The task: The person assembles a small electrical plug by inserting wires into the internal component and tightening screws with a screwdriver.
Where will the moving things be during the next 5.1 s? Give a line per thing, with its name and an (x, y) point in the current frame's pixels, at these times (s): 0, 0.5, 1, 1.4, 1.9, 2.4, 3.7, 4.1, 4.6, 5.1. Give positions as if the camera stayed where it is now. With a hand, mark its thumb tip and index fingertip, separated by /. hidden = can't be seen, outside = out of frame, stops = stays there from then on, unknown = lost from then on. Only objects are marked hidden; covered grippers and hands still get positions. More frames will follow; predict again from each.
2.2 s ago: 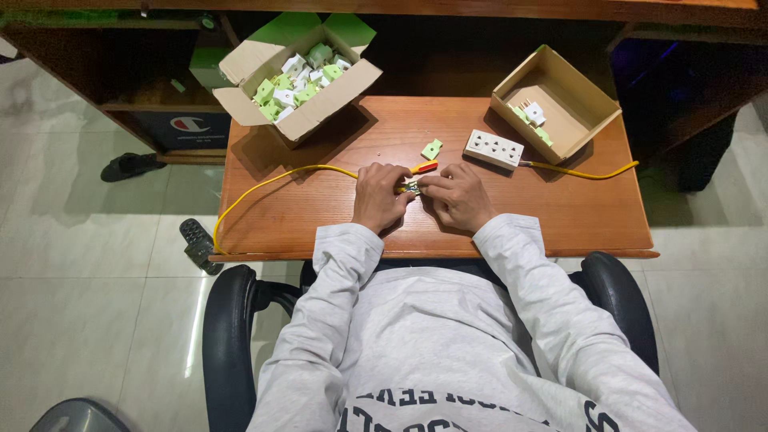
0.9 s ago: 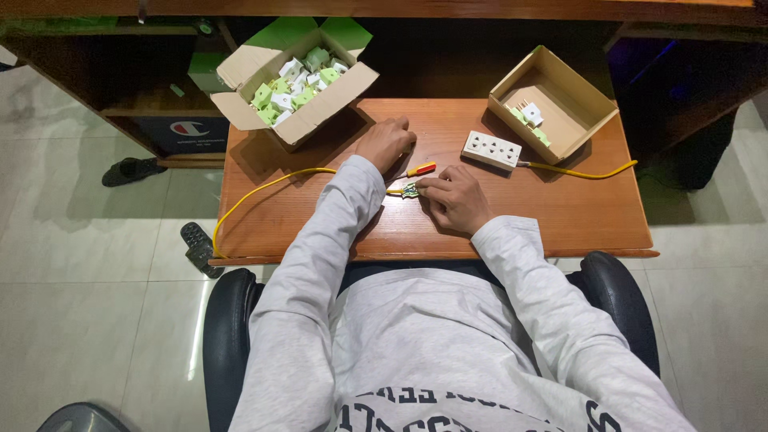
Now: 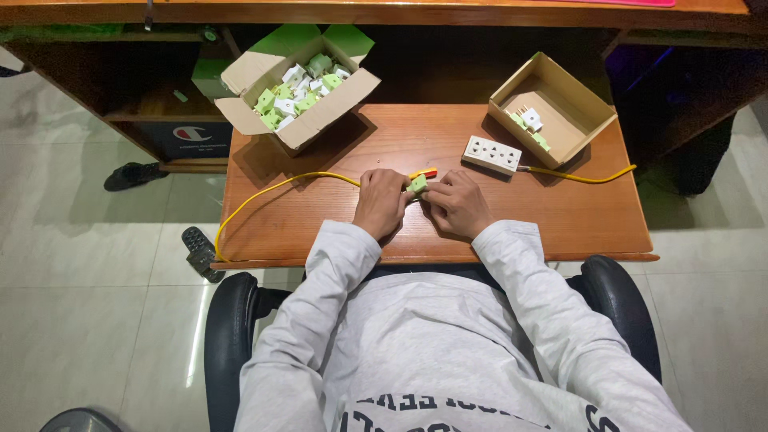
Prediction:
green plug cover: (418, 184) (420, 182) (416, 187) (415, 187) (411, 189) (411, 190) (420, 198) (415, 202) (373, 167) (372, 173)
green plug body with metal prongs: (416, 196) (416, 195) hidden hidden hidden hidden (421, 200) (416, 203) (373, 166) (372, 172)
red and yellow screwdriver: (419, 174) (419, 174) (419, 174) (419, 174) (419, 174) (419, 174) (419, 174) (419, 174) (400, 186) (424, 173)
left hand: (414, 196)/(409, 185) (416, 195)/(412, 184) (412, 200)/(408, 188) (410, 200)/(405, 189) (404, 202)/(401, 193) (403, 202)/(399, 194) (412, 208)/(418, 194) (405, 206)/(415, 196) (372, 174)/(369, 167) (375, 179)/(373, 169)
right hand: (432, 201)/(426, 201) (430, 201)/(426, 202) (429, 202)/(430, 203) (429, 202)/(428, 203) (429, 203)/(423, 201) (430, 202)/(421, 199) (427, 200)/(422, 190) (411, 211)/(416, 189) (408, 188)/(402, 182) (424, 176)/(420, 165)

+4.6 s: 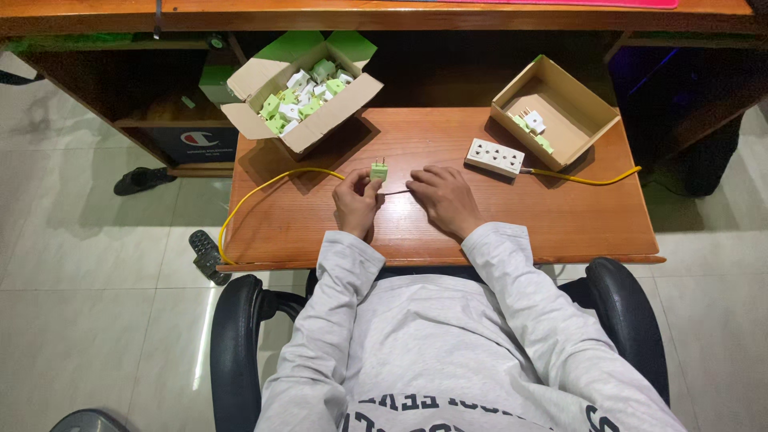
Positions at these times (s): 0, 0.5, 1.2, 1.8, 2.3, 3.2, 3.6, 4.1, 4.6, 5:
green plug cover: (378, 172) (377, 177) (415, 187) (401, 182) (420, 188) (436, 181) stops
green plug body with metal prongs: (378, 170) (377, 176) (415, 186) (401, 181) (420, 187) (436, 180) stops
yellow cable: (281, 176) (278, 185) (291, 194) (286, 192) (294, 201) (304, 211) stops
red and yellow screwdriver: (404, 191) (428, 178) (446, 175) stops
left hand: (377, 178)/(374, 171) (379, 183)/(378, 173) (411, 194)/(411, 185) (404, 189)/(398, 180) (428, 202)/(421, 190) (439, 194)/(433, 179) stops
right hand: (412, 192)/(407, 186) (428, 180)/(425, 169) (411, 190)/(415, 182) (467, 177)/(462, 171) (466, 175)/(465, 174) (466, 177)/(476, 180) (466, 178)/(480, 181) (476, 174)/(485, 178) (436, 188)/(437, 183) (435, 190)/(434, 187)

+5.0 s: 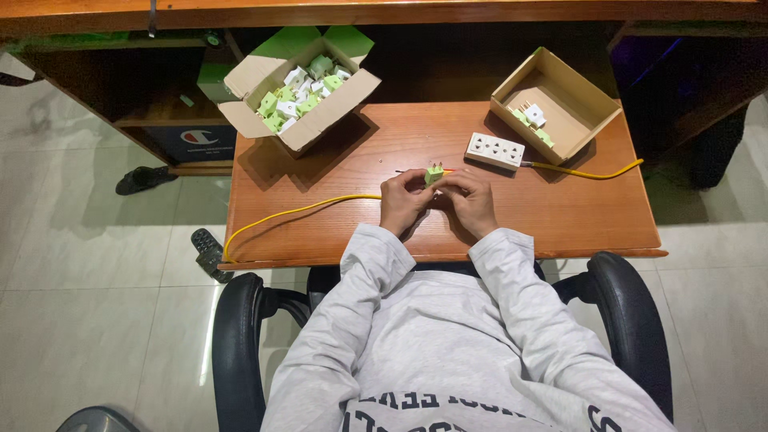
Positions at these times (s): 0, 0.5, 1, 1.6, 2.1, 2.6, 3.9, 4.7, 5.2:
green plug cover: (433, 175) (432, 176) (433, 177) (442, 174) (443, 175) (441, 176) (435, 178) (435, 175) (404, 167)
green plug body with metal prongs: (433, 174) (432, 175) (433, 176) (442, 173) (443, 173) (441, 175) (435, 177) (435, 174) (404, 165)
yellow cable: (305, 208) (305, 208) (305, 208) (308, 213) (311, 216) (311, 214) (308, 211) (305, 211) (288, 181)
left hand: (438, 188)/(432, 173) (438, 188)/(432, 172) (433, 191)/(431, 173) (436, 191)/(431, 165) (384, 163)/(377, 157) (384, 155)/(378, 156) (425, 177)/(427, 172) (435, 191)/(432, 175) (409, 175)/(401, 164)
right hand: (434, 185)/(432, 183) (434, 183)/(432, 185) (431, 183)/(431, 181) (436, 178)/(439, 169) (440, 176)/(437, 171) (438, 177)/(435, 170) (432, 182)/(432, 167) (435, 179)/(436, 162) (445, 182)/(450, 166)

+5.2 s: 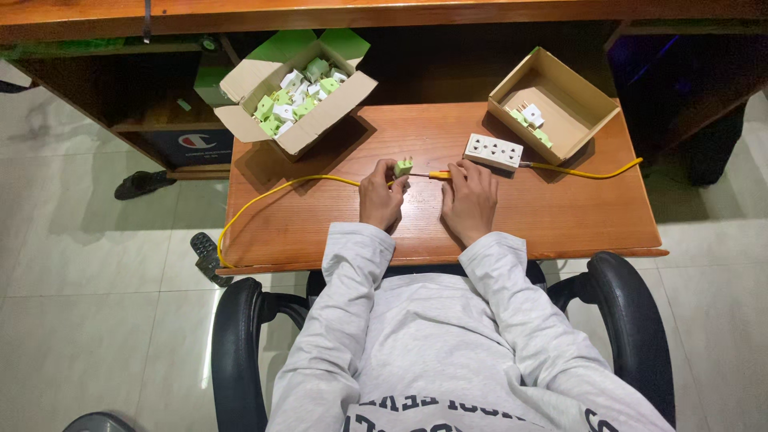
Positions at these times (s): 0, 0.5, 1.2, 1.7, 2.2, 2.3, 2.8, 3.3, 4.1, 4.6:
green plug cover: (402, 169) (395, 166) (398, 167) (398, 166) (398, 159) stops
green plug body with metal prongs: (402, 167) (395, 163) (398, 165) (398, 164) (398, 156) stops
right hand: (443, 183)/(448, 167) (453, 180)/(449, 174) (440, 189)/(440, 177) (443, 187)/(445, 179) (440, 170)/(445, 160) (439, 170)/(442, 162) (437, 167)/(441, 159) stops

